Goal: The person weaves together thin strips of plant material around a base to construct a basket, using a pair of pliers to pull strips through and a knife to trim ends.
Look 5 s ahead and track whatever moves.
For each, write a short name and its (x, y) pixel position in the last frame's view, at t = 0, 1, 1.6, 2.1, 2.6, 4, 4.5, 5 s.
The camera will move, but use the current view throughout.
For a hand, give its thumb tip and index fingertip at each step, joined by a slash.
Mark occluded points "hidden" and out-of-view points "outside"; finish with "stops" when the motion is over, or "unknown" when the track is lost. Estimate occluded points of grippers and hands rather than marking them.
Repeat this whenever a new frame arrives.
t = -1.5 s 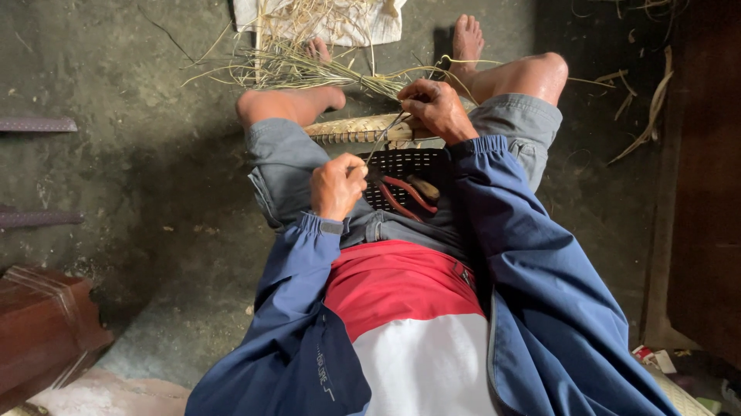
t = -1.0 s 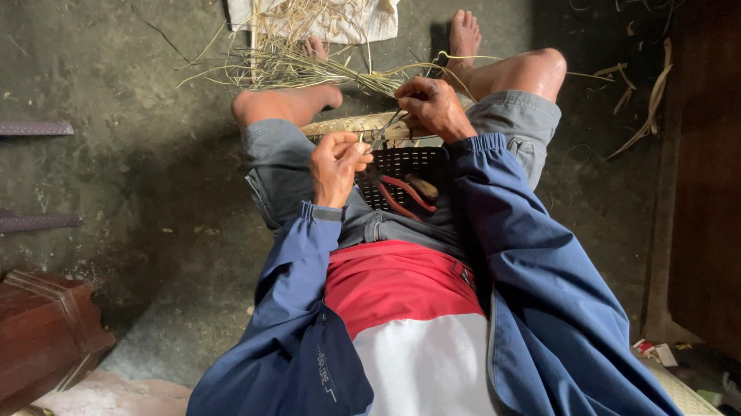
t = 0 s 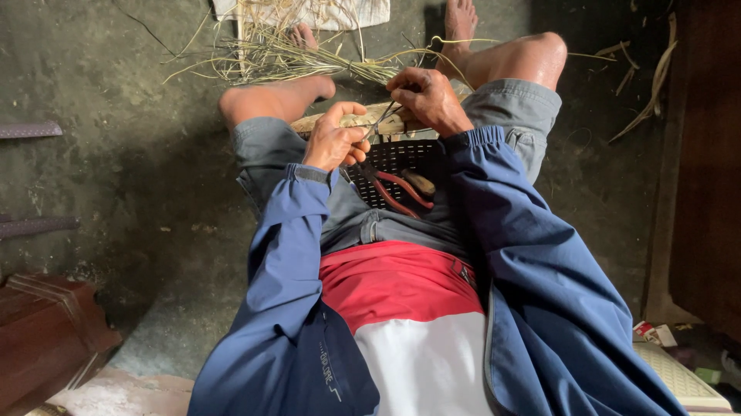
woven bamboo basket: (377, 117) (378, 114) (378, 112) (369, 109) (357, 110) (362, 107) (358, 101) (354, 95)
long thin binding strip: (387, 113) (385, 110) (387, 106) (386, 93) (375, 92) (377, 93) (372, 102) (371, 102)
right hand: (394, 93)/(389, 91) (393, 90)/(388, 88) (396, 85)/(390, 79) (383, 157)/(379, 161) (425, 179)/(428, 179) (351, 182)/(348, 174) (381, 90)/(371, 89) (372, 96)/(371, 97)

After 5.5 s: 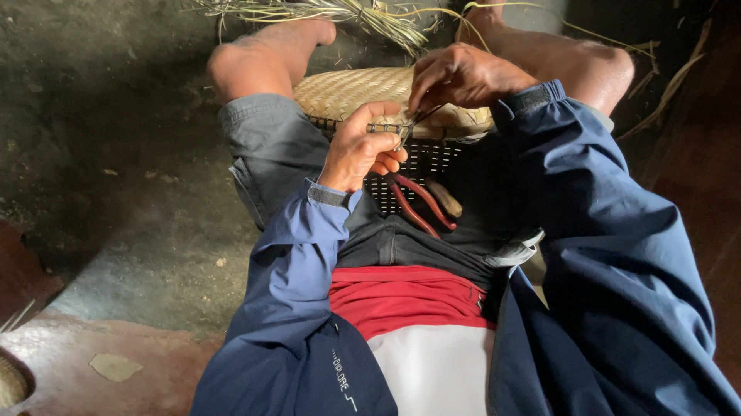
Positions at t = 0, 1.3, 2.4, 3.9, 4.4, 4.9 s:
woven bamboo basket: (391, 95) (395, 93) (401, 91) (394, 97) (393, 104) (401, 115)
long thin binding strip: (417, 119) (415, 116) (421, 111) (403, 124) (400, 131) (406, 142)
small knife with purple handle: hidden (428, 107) (431, 106) hidden hidden (412, 101)
left hand: (394, 140)/(403, 113) (400, 133)/(401, 107) (402, 128)/(397, 103) (396, 131)/(387, 107) (397, 134)/(391, 112) (390, 154)/(396, 134)
right hand: (418, 110)/(410, 110) (419, 110)/(409, 107) (426, 98)/(421, 95) (403, 112)/(408, 107) (406, 111)/(411, 109) (413, 118)/(417, 117)

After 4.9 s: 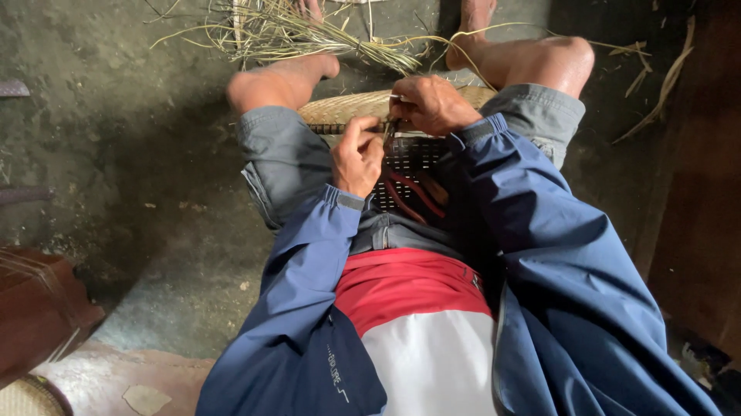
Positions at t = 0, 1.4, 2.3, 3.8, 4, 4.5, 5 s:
woven bamboo basket: (382, 106) (382, 125) (386, 127) (395, 116) stops
small knife with purple handle: (394, 97) (412, 122) (406, 130) (412, 139) (406, 142) (407, 137) (412, 134)
left hand: (376, 141)/(380, 124) (393, 143)/(382, 116) (396, 141)/(385, 121) (399, 132)/(389, 121) (396, 131)/(388, 120) (399, 134)/(396, 126) (383, 130)/(387, 137)
right hand: (397, 112)/(400, 111) (405, 136)/(399, 133) (402, 138)/(396, 135) (397, 150)/(408, 136) (395, 148)/(407, 134) (395, 145)/(405, 136) (404, 136)/(406, 130)

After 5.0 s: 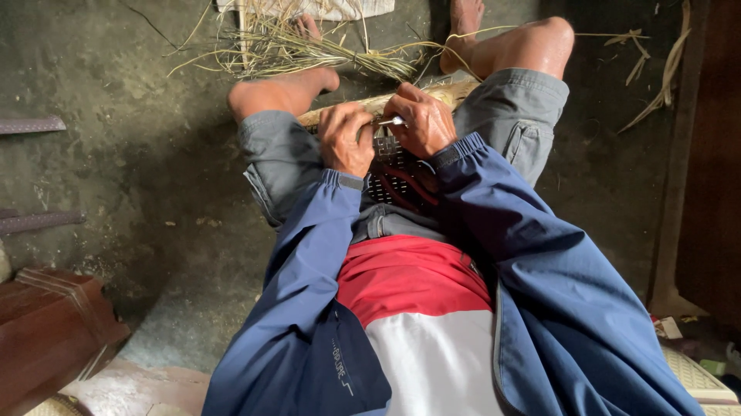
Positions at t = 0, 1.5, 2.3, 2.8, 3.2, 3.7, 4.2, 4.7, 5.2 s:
woven bamboo basket: (380, 106) (381, 110) (385, 111) (387, 111) (385, 112) (390, 112) (393, 117) (390, 112) (376, 110)
long thin binding strip: (380, 128) (391, 112) (412, 96) (406, 101) (406, 100) (413, 99) (411, 101) (467, 71) (407, 89)
small knife with purple handle: (397, 120) (411, 83) (447, 48) (430, 68) (431, 67) (441, 66) (448, 63) (598, 2) (419, 156)
left hand: (368, 118)/(373, 123) (388, 124)/(380, 121) (389, 123)/(388, 114) (389, 131)/(388, 118) (386, 129)/(387, 120) (381, 129)/(391, 120) (384, 129)/(387, 121) (382, 133)/(377, 109) (380, 125)/(370, 102)
right hand: (390, 123)/(391, 116) (403, 96)/(400, 93) (451, 63)/(448, 70) (416, 84)/(431, 84) (424, 79)/(442, 85) (437, 76)/(442, 84) (445, 73)/(448, 76) outside (447, 166)/(432, 153)

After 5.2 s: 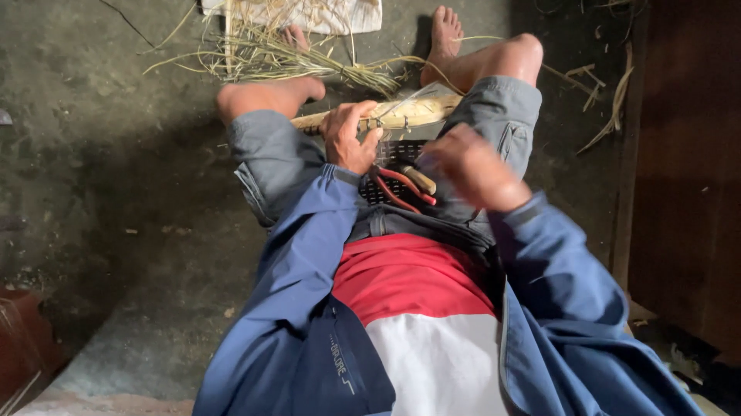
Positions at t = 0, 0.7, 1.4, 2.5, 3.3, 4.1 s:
long thin binding strip: (410, 98) (399, 101) (404, 99) (405, 94) (465, 65) (470, 119)
left hand: (382, 131)/(375, 107) (369, 121)/(368, 108) (370, 118)/(371, 106) (375, 111)/(378, 96) (444, 80)/(446, 78) (396, 171)/(393, 169)
right hand: (449, 169)/(437, 157) (420, 160)/(414, 152) (380, 176)/(401, 165) (431, 74)/(430, 78) (503, 30)/(488, 59) (551, 55)/(554, 68)

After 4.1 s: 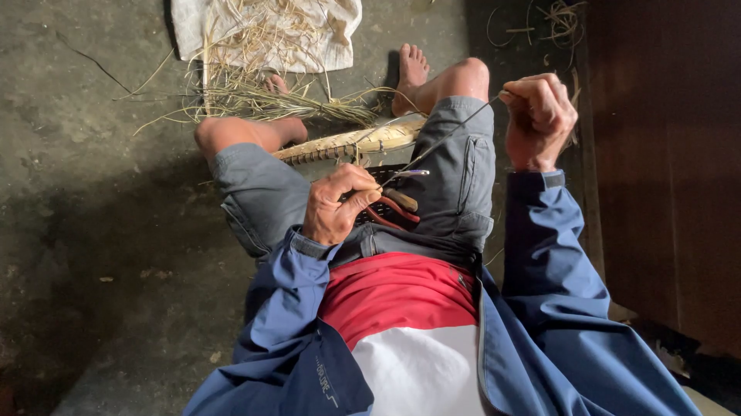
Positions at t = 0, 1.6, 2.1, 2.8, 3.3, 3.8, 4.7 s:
woven bamboo basket: (357, 141) (357, 141) (357, 141) (357, 141) (335, 149) stops
long thin binding strip: (441, 141) (508, 227) (523, 252) (606, 213) (593, 216) (583, 219) (582, 204)
left hand: (378, 192)/(375, 191) (304, 196)/(313, 196) (324, 201)/(326, 197) (335, 185)/(330, 174) (366, 152)/(362, 150) (365, 152)/(360, 154) (363, 160)/(366, 157)

